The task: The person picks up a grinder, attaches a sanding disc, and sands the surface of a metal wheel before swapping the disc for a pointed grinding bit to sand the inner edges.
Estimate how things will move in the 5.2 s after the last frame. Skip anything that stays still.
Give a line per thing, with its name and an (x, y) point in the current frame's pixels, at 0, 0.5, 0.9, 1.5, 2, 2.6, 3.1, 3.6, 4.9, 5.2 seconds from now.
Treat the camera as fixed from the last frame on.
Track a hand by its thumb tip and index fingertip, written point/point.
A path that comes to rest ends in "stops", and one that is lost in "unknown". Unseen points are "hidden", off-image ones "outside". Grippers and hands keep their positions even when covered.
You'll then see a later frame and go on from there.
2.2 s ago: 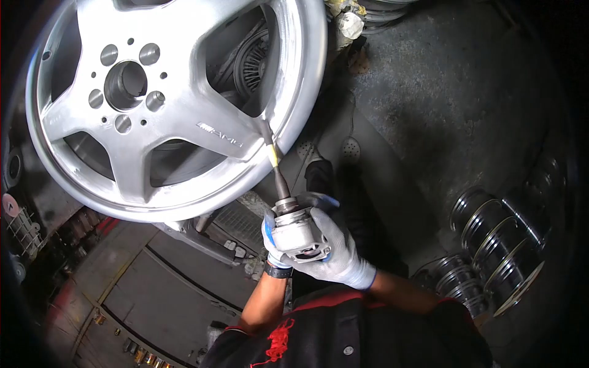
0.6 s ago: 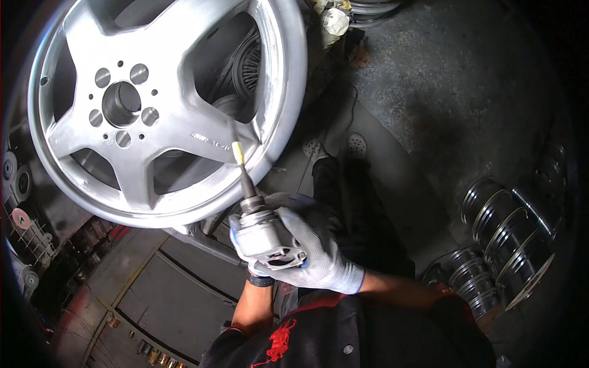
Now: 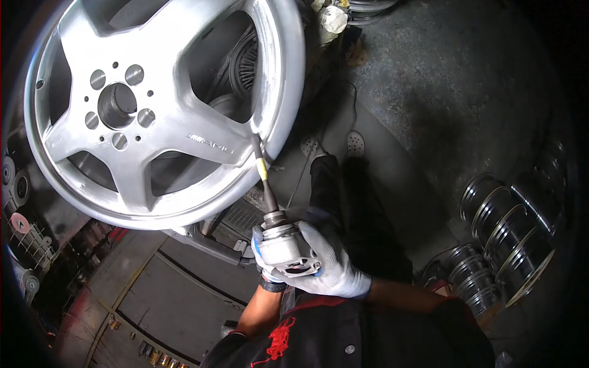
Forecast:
angle grinder with pointed bit: (284, 247) (265, 227) (299, 238) (287, 213) (292, 220) (319, 207) (316, 227) (323, 233) (316, 227) (322, 221)
left hand: (262, 226)/(284, 216) (229, 207)/(259, 197) (248, 220)/(283, 204) (240, 196)/(269, 182) (245, 203)/(279, 190) (301, 202)/(303, 186) (284, 210)/(304, 193) (284, 222)/(305, 199) (283, 209)/(309, 193) (292, 223)/(303, 195)
right hand: (283, 270)/(292, 225) (265, 259)/(278, 203) (287, 268)/(303, 216) (276, 249)/(291, 183) (278, 256)/(294, 190) (292, 247)/(310, 179) (293, 258)/(300, 206) (303, 262)/(307, 216) (292, 263)/(307, 204) (306, 253)/(312, 206)

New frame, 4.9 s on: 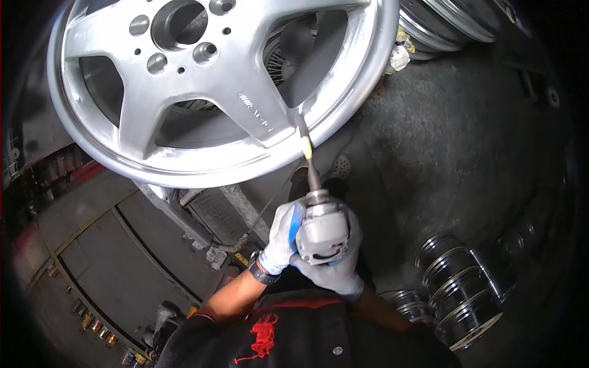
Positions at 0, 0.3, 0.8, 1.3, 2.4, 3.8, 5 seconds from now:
angle grinder with pointed bit: (323, 230) (330, 226) (352, 227) (332, 243) (367, 217) (377, 212) (383, 204)
left hand: (298, 204)/(318, 196) (309, 220)/(320, 196) (331, 224)/(331, 203) (306, 226)/(315, 231) (333, 199)/(340, 210) (351, 224)/(349, 200) (367, 209)/(357, 203)
right hand: (288, 259)/(328, 205) (297, 253)/(324, 209) (304, 262)/(326, 228) (300, 278)/(336, 223) (333, 253)/(380, 205) (367, 246)/(385, 209) (363, 244)/(375, 204)

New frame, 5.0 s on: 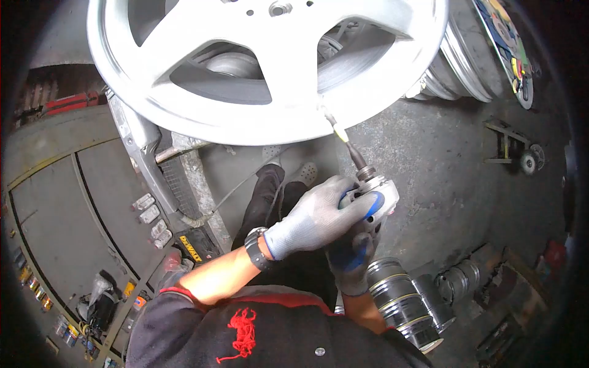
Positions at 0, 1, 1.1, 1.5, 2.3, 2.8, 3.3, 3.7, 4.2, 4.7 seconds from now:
angle grinder with pointed bit: (375, 201) (398, 192) (391, 195) (391, 193) (395, 190) (394, 191) (376, 198) (380, 193) (390, 189) (389, 189)
left hand: (372, 198)/(354, 195) (392, 188)/(372, 190) (386, 189)/(370, 191) (386, 188)/(372, 191) (387, 185)/(371, 190) (386, 184)/(373, 184) (370, 188)/(356, 192) (372, 182)/(363, 183) (383, 174)/(373, 179) (381, 174)/(370, 179)
right hand: (348, 236)/(360, 205) (388, 225)/(390, 182) (381, 226)/(379, 190) (378, 225)/(380, 186) (384, 222)/(380, 186) (381, 221)/(386, 179) (335, 234)/(367, 206) (348, 225)/(373, 196) (349, 222)/(358, 206) (334, 229)/(358, 214)

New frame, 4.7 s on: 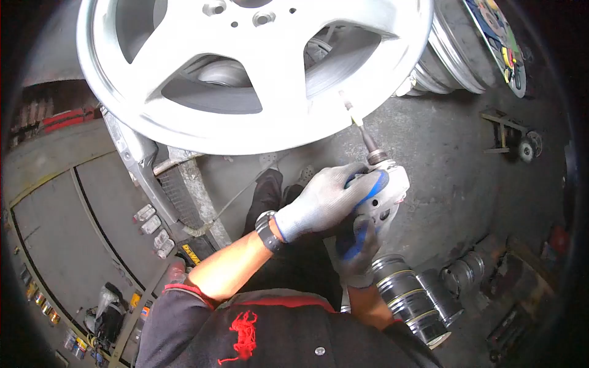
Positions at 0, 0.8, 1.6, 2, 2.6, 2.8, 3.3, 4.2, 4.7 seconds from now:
angle grinder with pointed bit: (384, 190) (371, 194) (372, 192) (363, 193) (362, 190) (377, 183) (368, 183) (374, 179) (381, 180)
left hand: (374, 175)/(365, 180) (360, 180)/(357, 180) (360, 177)/(357, 179) (348, 180)/(350, 182) (346, 179)/(353, 183) (361, 174)/(366, 169) (353, 172)/(362, 169) (357, 168)/(369, 162) (365, 176)/(366, 169)
right hand: (332, 232)/(355, 216) (339, 222)/(366, 190) (336, 224)/(356, 195) (329, 226)/(354, 192) (328, 223)/(365, 183) (346, 213)/(381, 173) (333, 216)/(376, 176) (348, 210)/(383, 173) (357, 209)/(386, 174)

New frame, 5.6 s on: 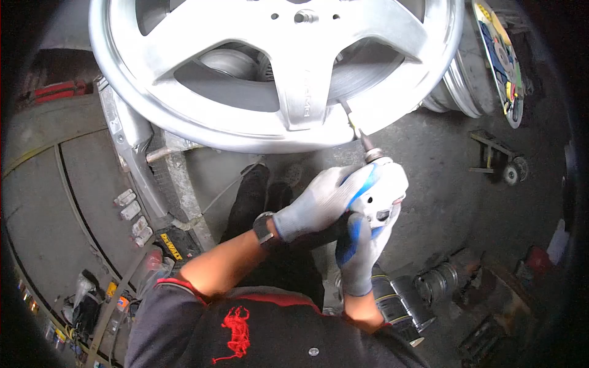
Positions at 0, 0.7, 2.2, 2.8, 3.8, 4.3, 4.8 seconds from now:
left hand: (367, 180)/(373, 171) (364, 181)/(375, 161) (356, 170)/(361, 177) (351, 164)/(366, 167) (361, 169)/(366, 147) (380, 165)/(382, 172) (373, 177)/(366, 179)
right hand: (353, 214)/(387, 182) (349, 207)/(387, 176) (345, 215)/(375, 181) (338, 209)/(382, 177) (354, 202)/(383, 167) (364, 205)/(395, 175) (358, 215)/(378, 182)

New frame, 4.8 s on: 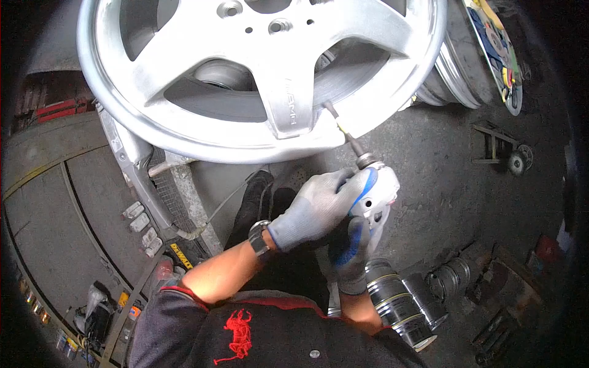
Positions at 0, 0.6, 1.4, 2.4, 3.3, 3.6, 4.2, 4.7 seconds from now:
angle grinder with pointed bit: (375, 191) (361, 195) (363, 190) (391, 189) (386, 197) (384, 198) (392, 199) (399, 202)
left hand: (364, 180)/(360, 181) (346, 178)/(352, 188) (342, 169)/(355, 176) (380, 191)/(380, 174) (369, 195)/(369, 179) (368, 204)/(377, 183) (374, 208)/(383, 184) (377, 206)/(384, 186)
right hand: (353, 218)/(374, 183) (331, 221)/(371, 184) (332, 217)/(373, 181) (373, 217)/(393, 181) (374, 227)/(384, 186) (377, 225)/(385, 186) (369, 220)/(391, 187) (391, 232)/(396, 188)

